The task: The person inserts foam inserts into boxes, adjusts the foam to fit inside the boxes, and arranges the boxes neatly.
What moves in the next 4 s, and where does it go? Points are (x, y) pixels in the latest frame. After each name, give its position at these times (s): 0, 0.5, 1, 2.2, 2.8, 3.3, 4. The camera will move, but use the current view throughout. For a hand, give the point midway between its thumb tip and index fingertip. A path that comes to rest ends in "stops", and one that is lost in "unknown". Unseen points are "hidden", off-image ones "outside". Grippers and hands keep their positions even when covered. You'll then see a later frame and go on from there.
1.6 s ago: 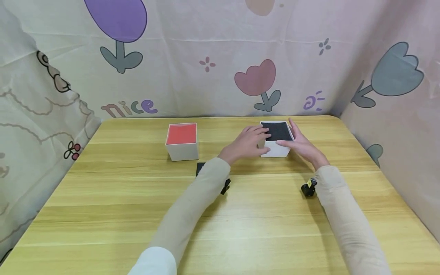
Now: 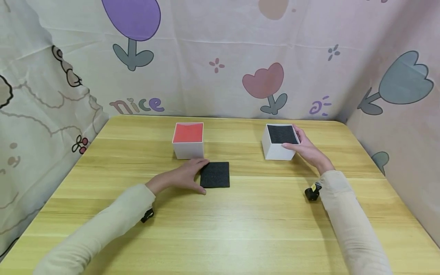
black square foam insert: (215, 175) (214, 177) (216, 176) (253, 144) (273, 129) (285, 131) (289, 133)
left hand: (203, 176) (203, 178) (204, 176) (241, 142) (261, 130) (272, 131) (275, 132)

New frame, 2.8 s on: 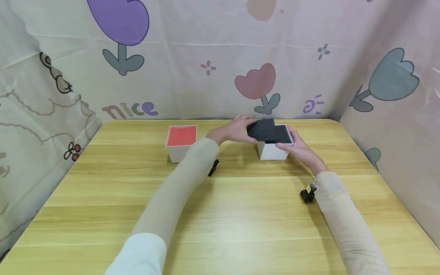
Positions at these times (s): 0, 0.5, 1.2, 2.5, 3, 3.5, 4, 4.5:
black square foam insert: (261, 130) (274, 132) (277, 133) (280, 134) (282, 135) (282, 135) (278, 132) (277, 132)
left hand: (254, 130) (265, 131) (269, 133) (273, 133) (281, 133) (281, 134) (284, 141) (285, 146)

